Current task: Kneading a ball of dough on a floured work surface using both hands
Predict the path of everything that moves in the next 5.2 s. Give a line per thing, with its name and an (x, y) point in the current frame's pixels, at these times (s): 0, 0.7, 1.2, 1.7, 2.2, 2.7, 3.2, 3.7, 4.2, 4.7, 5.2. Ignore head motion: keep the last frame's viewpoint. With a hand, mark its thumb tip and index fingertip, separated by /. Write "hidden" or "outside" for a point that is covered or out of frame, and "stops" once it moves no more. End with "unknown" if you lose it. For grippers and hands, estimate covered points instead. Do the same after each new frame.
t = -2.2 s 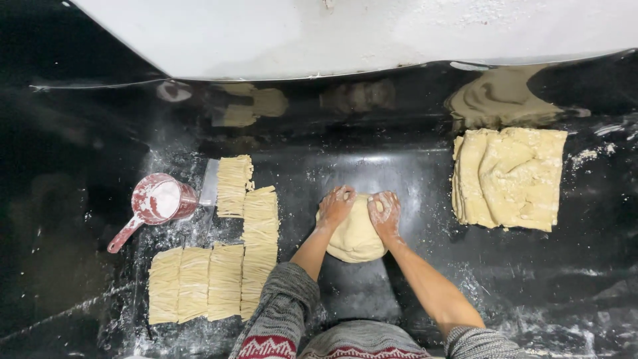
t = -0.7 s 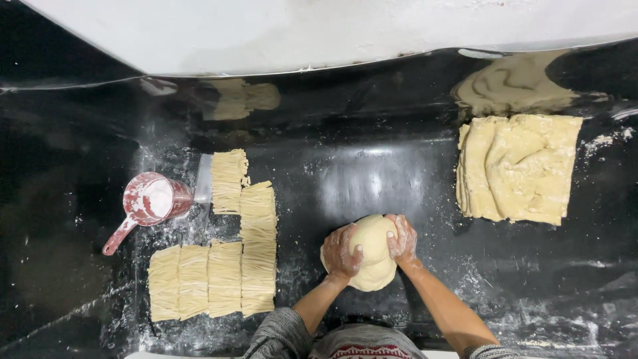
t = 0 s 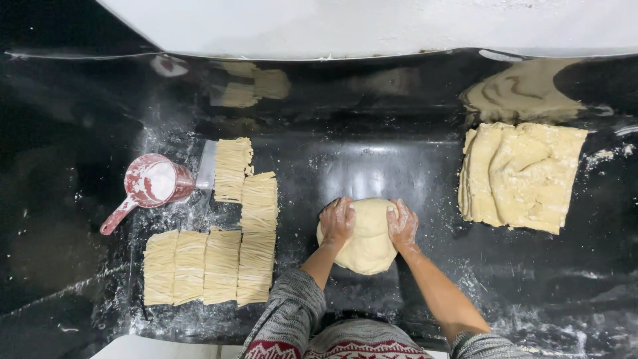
ball of dough: (366, 236) (351, 241) (336, 230) (340, 218) (329, 204) (331, 203) (361, 231) (357, 221) (352, 204) (355, 209) (368, 238)
left hand: (351, 207)/(351, 203) (344, 195)/(344, 190) (332, 185)/(329, 181) (337, 197)/(316, 183) (310, 175)/(314, 166) (305, 168)/(306, 170) (356, 234)/(331, 207) (355, 198)/(345, 187) (343, 172)/(339, 176) (338, 176)/(332, 179) (339, 203)/(339, 213)
right hand: (390, 206)/(391, 201) (355, 262)/(365, 227) (320, 204)/(319, 203) (320, 174)/(323, 171) (331, 169)/(342, 162) (331, 165)/(346, 161) (387, 217)/(382, 228) (341, 254)/(385, 216) (351, 211)/(377, 182) (367, 212)/(382, 195) (398, 229)/(388, 203)

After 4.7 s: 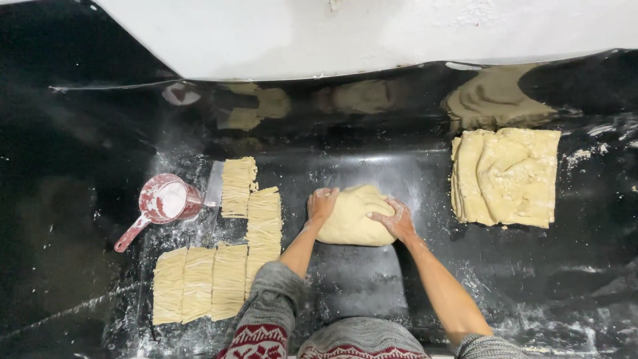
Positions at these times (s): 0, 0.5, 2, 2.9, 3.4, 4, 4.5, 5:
ball of dough: (356, 216) (369, 237) (364, 247) (360, 226) (362, 223) (355, 250) (347, 239) (347, 227)
left hand: (338, 186)/(332, 191) (339, 203)/(340, 213) (359, 228)/(352, 211) (349, 197)/(340, 195) (349, 187)/(344, 194) (348, 229)/(329, 221) (329, 213)/(329, 214) (325, 198)/(324, 208)
right hand: (367, 217)/(380, 202) (397, 228)/(386, 206) (365, 239)/(378, 218) (363, 200)/(374, 193) (371, 191)/(377, 186) (364, 243)/(379, 227) (354, 223)/(367, 213) (363, 199)/(365, 199)

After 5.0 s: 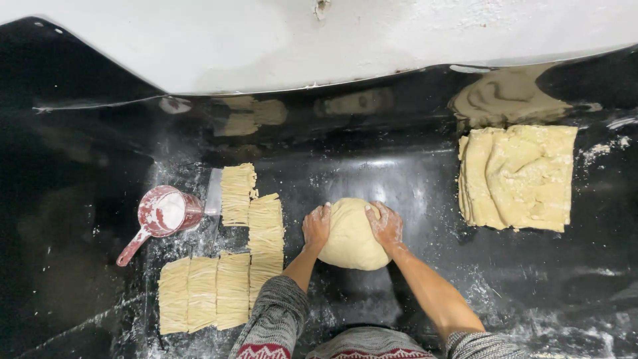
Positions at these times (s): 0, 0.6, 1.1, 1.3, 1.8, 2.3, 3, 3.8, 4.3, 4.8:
ball of dough: (352, 234) (360, 254) (377, 266) (376, 261) (370, 253) (372, 235) (375, 222) (383, 266) (367, 248) (367, 235)
left hand: (328, 205)/(328, 214) (340, 231)/(341, 240) (411, 255)/(397, 249) (412, 258)/(399, 253) (378, 232)/(381, 233) (367, 203)/(372, 205) (362, 184)/(362, 183) (374, 256)/(365, 232) (360, 228)/(357, 211) (351, 203)/(348, 205)
right hand: (367, 205)/(370, 204) (380, 212)/(375, 212) (408, 241)/(396, 235) (417, 250)/(405, 240) (392, 224)/(385, 221) (372, 202)/(374, 198) (374, 181)/(380, 190) (397, 284)/(394, 270) (362, 275)/(368, 220) (350, 218)/(365, 197)

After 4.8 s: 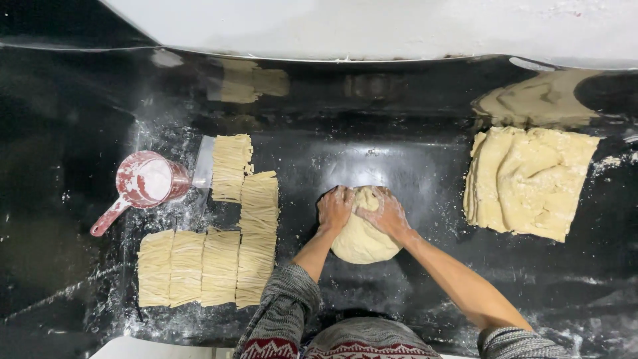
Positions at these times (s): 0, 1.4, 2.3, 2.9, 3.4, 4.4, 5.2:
ball of dough: (364, 226) (364, 235) (360, 242) (362, 231) (362, 219) (365, 228) (365, 241)
left hand: (351, 191)/(346, 192) (357, 197)/(355, 196) (349, 221)/(350, 216) (346, 202)/(347, 192) (346, 187)/(352, 180) (349, 200)/(353, 191) (352, 247)/(352, 196)
right hand: (350, 208)/(367, 186) (358, 232)/(371, 226) (344, 242)/(356, 232) (351, 218)/(366, 208) (356, 199)/(370, 191) (362, 218)/(376, 210) (358, 254)/(369, 198)

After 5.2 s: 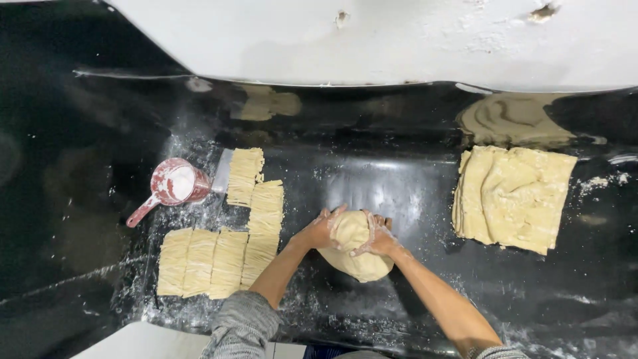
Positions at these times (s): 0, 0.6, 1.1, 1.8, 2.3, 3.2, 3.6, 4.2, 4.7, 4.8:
ball of dough: (356, 246) (353, 237) (352, 246) (352, 270) (358, 251) (352, 238) (336, 228) stops
left hand: (343, 250)/(345, 204) (348, 225)/(349, 198) (337, 236)/(335, 214) (345, 301)/(340, 254) (367, 262)/(338, 231) (346, 217)/(332, 205) (334, 207)/(327, 200) (314, 200)/(320, 202) (356, 252)/(338, 229) (344, 237)/(328, 223)
right hand: (349, 258)/(363, 209) (353, 227)/(367, 203) (358, 238)/(370, 230) (359, 261)/(388, 247) (367, 222)/(384, 220) (374, 231)/(376, 238) (331, 235)/(343, 229) (319, 204)/(331, 202) (352, 218)/(365, 224) (352, 215)/(362, 219)

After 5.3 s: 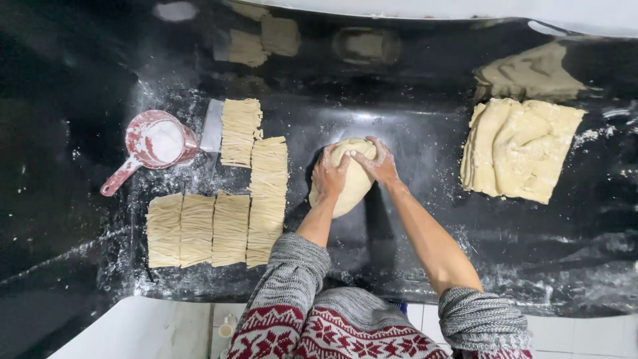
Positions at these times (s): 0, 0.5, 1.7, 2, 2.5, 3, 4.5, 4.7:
ball of dough: (348, 177) (344, 173) (377, 219) (359, 201) (361, 180) (362, 183) (373, 212) (373, 206)
left hand: (349, 156)/(336, 147) (337, 137)/(331, 142) (364, 195)/(363, 189) (341, 178)/(340, 177) (328, 162)/(329, 159) (352, 148)/(345, 142) (380, 207)/(371, 175) (377, 192)/(375, 170)
right hand: (349, 152)/(365, 136) (355, 145)/(365, 145) (374, 225)/(388, 222) (352, 187)/(364, 174) (363, 134)/(361, 138) (364, 143)/(362, 150) (381, 215)/(391, 188) (388, 202)/(396, 185)

